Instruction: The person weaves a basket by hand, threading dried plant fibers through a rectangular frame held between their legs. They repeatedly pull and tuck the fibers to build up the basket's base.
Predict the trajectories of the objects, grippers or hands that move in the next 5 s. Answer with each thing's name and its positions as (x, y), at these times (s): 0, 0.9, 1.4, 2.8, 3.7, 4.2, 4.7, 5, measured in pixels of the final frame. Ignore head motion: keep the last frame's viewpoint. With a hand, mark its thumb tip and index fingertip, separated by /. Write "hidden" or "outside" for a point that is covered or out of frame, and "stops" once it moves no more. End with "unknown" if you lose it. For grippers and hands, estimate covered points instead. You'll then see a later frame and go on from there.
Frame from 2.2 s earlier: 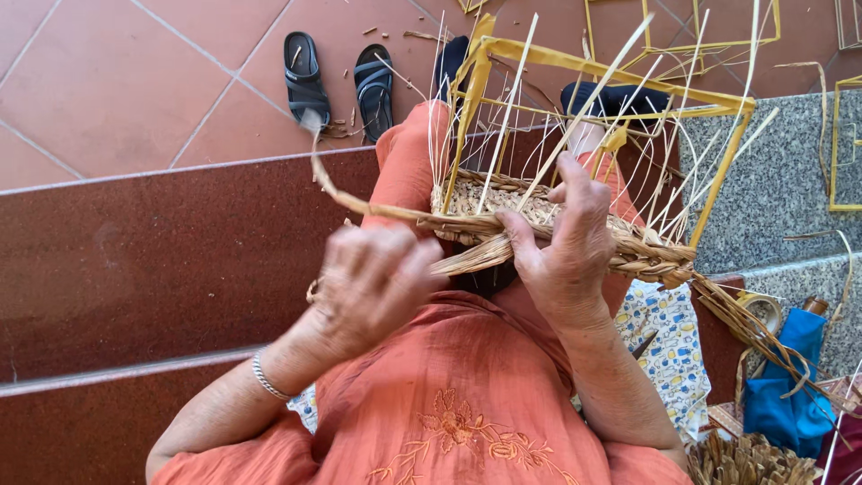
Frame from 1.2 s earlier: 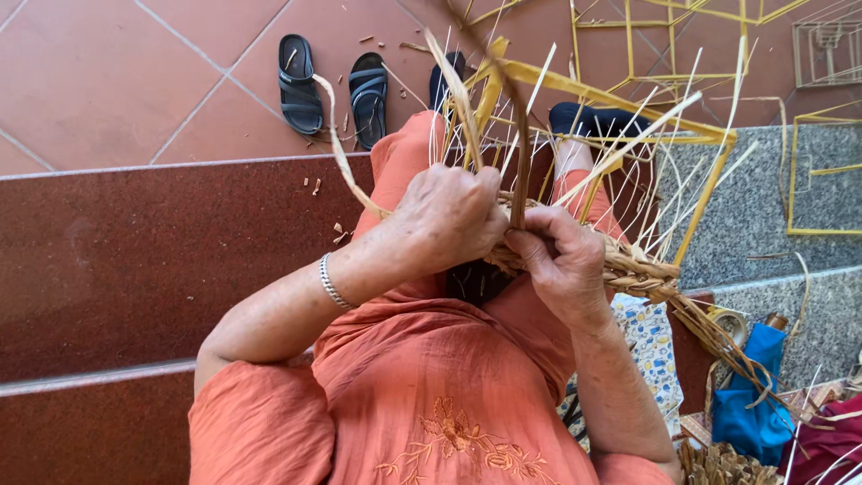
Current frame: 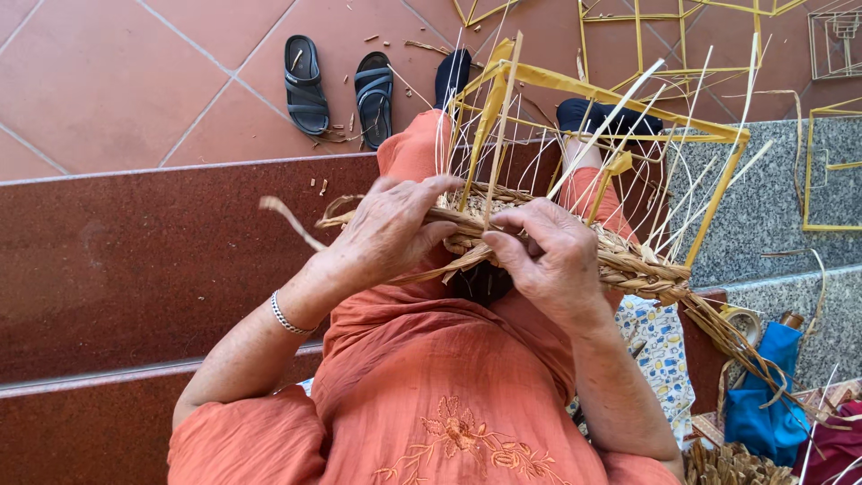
single dried fiber strand: hidden hidden hidden hidden hidden hidden (800, 381) (769, 366)
small bunch of long dried fiber strands: (734, 344) (734, 344) (734, 344) (734, 344) (745, 333) (745, 344) (743, 375) (738, 375)
left hand: (453, 232)/(458, 185) (439, 253)/(451, 221) (426, 208)/(432, 167) (449, 195)/(454, 177) (400, 197)/(405, 199) (239, 142)/(255, 155) (302, 160)/(306, 157) (368, 218)/(370, 226)
right hand: (492, 232)/(498, 224) (479, 251)/(478, 221) (474, 254)/(479, 218) (454, 226)/(464, 216) (735, 303)/(718, 303) (747, 306)/(757, 290) (718, 309)/(728, 314) (693, 339)/(695, 338)

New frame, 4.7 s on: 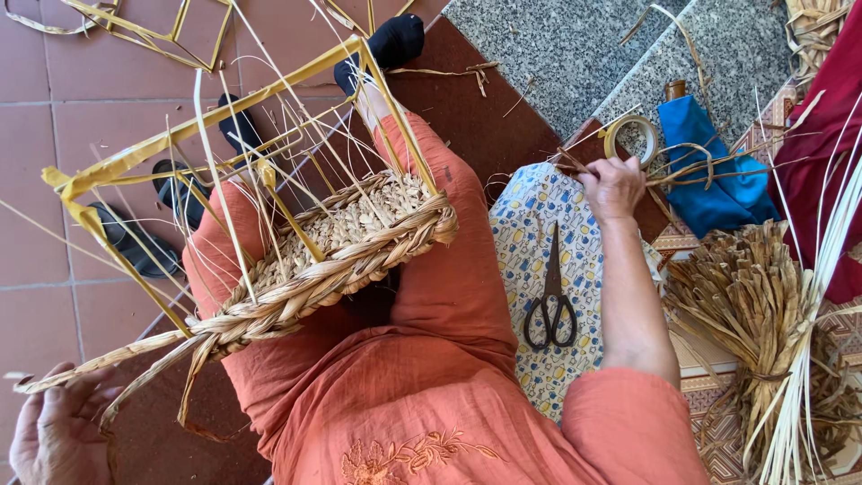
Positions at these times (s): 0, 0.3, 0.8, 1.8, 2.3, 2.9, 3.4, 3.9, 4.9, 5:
woven basket on yellow rectangular frame: (296, 209) (296, 209) (296, 209) (290, 211) (278, 220) (291, 218) (314, 191) (307, 132) (317, 190) (317, 185)
single dried fiber strand: (673, 172) (622, 192) (225, 424) (181, 398) hidden hidden hidden hidden hidden hidden
left hand: (56, 384)/(69, 371) (97, 419)/(118, 414) (180, 434)/(204, 409) (195, 328)/(206, 321) (169, 369)/(156, 359) (169, 344)/(165, 335) (97, 395)/(84, 384) (108, 235)/(82, 218) (378, 278)/(378, 265) (412, 261)/(415, 242)
right hand: (566, 160)/(577, 159) (547, 218)/(551, 213) (275, 421)/(262, 405) (193, 332)/(157, 320) (196, 327)/(189, 318) (193, 330)/(187, 325) (212, 289)/(209, 285) (470, 112)/(491, 78) (460, 187)/(451, 165) (460, 182)/(456, 164)

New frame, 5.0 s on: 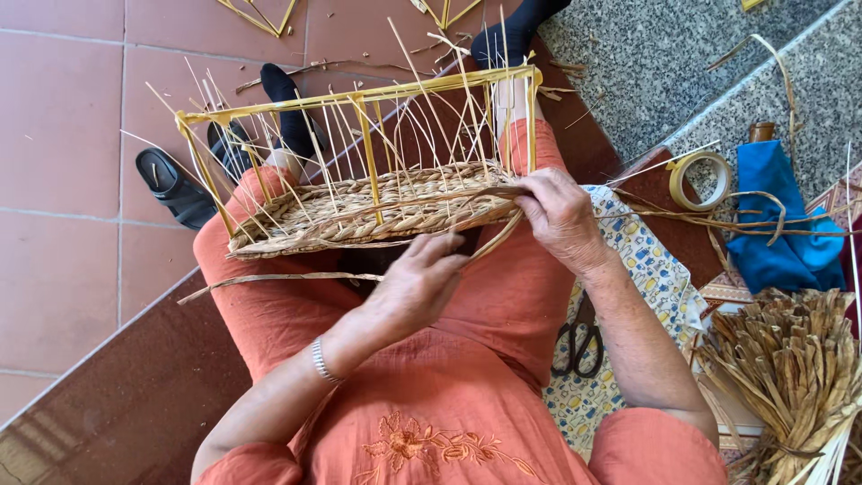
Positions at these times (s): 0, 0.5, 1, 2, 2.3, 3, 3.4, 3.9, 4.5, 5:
left hand: (457, 274)/(463, 255) (533, 198)/(520, 156) (521, 275)/(511, 214) (457, 254)/(458, 249) (437, 204)/(451, 182) (470, 170)/(482, 171) (478, 250)/(472, 207) (443, 235)/(445, 214) (429, 219)/(441, 210) (463, 188)/(467, 172)
right hand: (518, 199)/(518, 181) (525, 196)/(523, 186) (514, 197)/(513, 189) (510, 196)/(501, 184) (501, 210)/(496, 193) (509, 198)/(507, 188) (499, 208)/(495, 200) (495, 190)/(506, 174) (483, 219)/(477, 201) (491, 204)/(488, 194)

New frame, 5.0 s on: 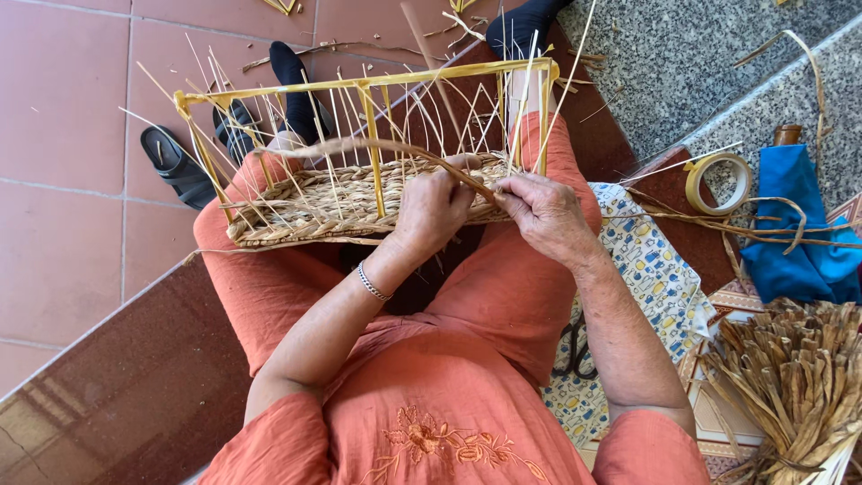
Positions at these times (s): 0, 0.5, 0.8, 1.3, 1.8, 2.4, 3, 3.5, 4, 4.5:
small bunch of long dried fiber strands: (734, 229) (734, 229) (734, 229) (734, 229) (734, 229) (727, 269) (578, 302) (548, 298) (525, 283) (464, 294)
left hand: (470, 182)/(475, 165) (480, 259)/(472, 209) (425, 228)/(433, 213) (438, 212)/(439, 204) (437, 213)/(438, 200) (441, 221)/(449, 197) (566, 278)/(575, 262) (547, 268)/(554, 258) (521, 248)/(529, 246) (376, 211)/(392, 231)
right hand: (498, 200)/(495, 190) (480, 202)/(480, 193) (479, 196)/(484, 198) (477, 184)/(488, 185) (632, 166)/(631, 158) (658, 238)/(665, 236) (574, 311)/(573, 304) (551, 312)/(556, 304) (585, 300)/(582, 287) (724, 302)/(714, 315)

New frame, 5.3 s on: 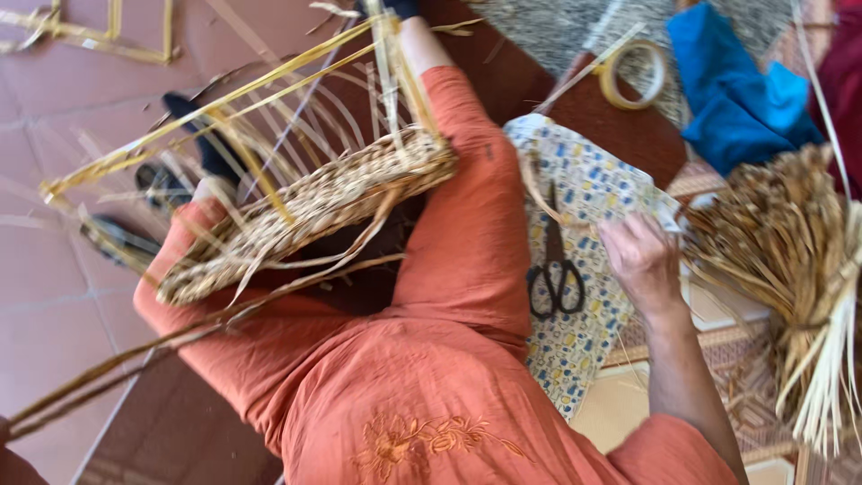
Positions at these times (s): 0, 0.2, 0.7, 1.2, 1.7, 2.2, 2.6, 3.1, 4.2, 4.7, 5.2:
woven basket on yellow rectangular frame: (276, 189) (276, 189) (267, 183) (278, 182) (287, 180) (271, 182) (288, 179) (278, 182) (291, 178) (289, 179) (283, 180)
small bunch of long dried fiber strands: (175, 339) (26, 424) (87, 332) (224, 263) (239, 259) hidden hidden hidden hidden hidden hidden
leftover dried fiber strand: (566, 220) (540, 249) stops
left hand: (7, 429)/(22, 411) (50, 454)/(40, 434) (280, 246)/(262, 224) (378, 198)/(367, 197) (357, 253)/(352, 244) (238, 220)/(241, 210) (350, 179)/(329, 150) (356, 255)/(346, 220) (321, 264)/(315, 247) (271, 290)/(270, 267) (293, 195)/(301, 192)
right hand: (598, 225)/(601, 227) (595, 275)/(591, 243) (366, 185)/(356, 157) (383, 206)/(389, 199) (369, 168)/(350, 153) (365, 195)/(354, 182) (370, 183)/(366, 170) (353, 196)/(350, 189) (348, 204)/(319, 199) (352, 207)/(349, 190) (348, 207)/(331, 192)

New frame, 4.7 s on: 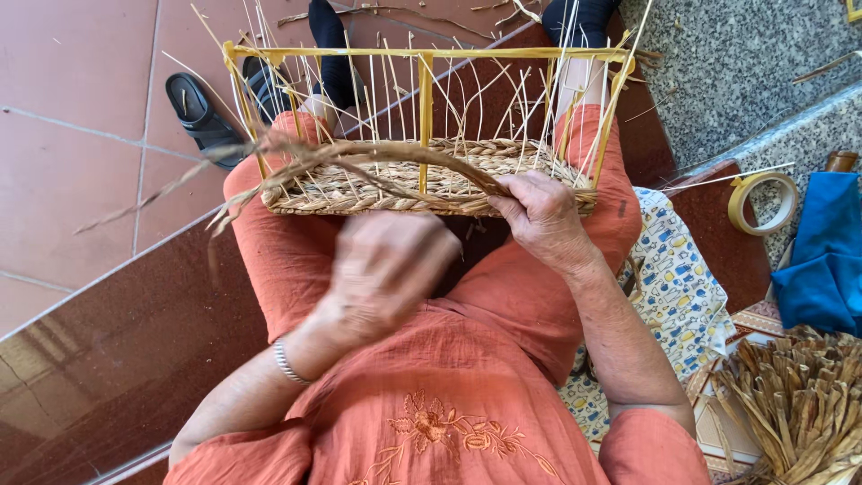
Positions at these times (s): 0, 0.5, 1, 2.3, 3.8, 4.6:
leftover dried fiber strand: hidden hidden hidden hidden (610, 293) (618, 314)
left hand: (427, 251)/(454, 235) (466, 170)/(469, 169) (454, 235)/(452, 188) (378, 210)/(392, 189) (385, 225)/(391, 212) (255, 226)/(246, 198)
right hand: (492, 201)/(499, 185) (497, 202)/(493, 182) (481, 201)/(476, 193) (458, 214)/(452, 185) (446, 181)/(456, 182) (639, 287)/(641, 293)

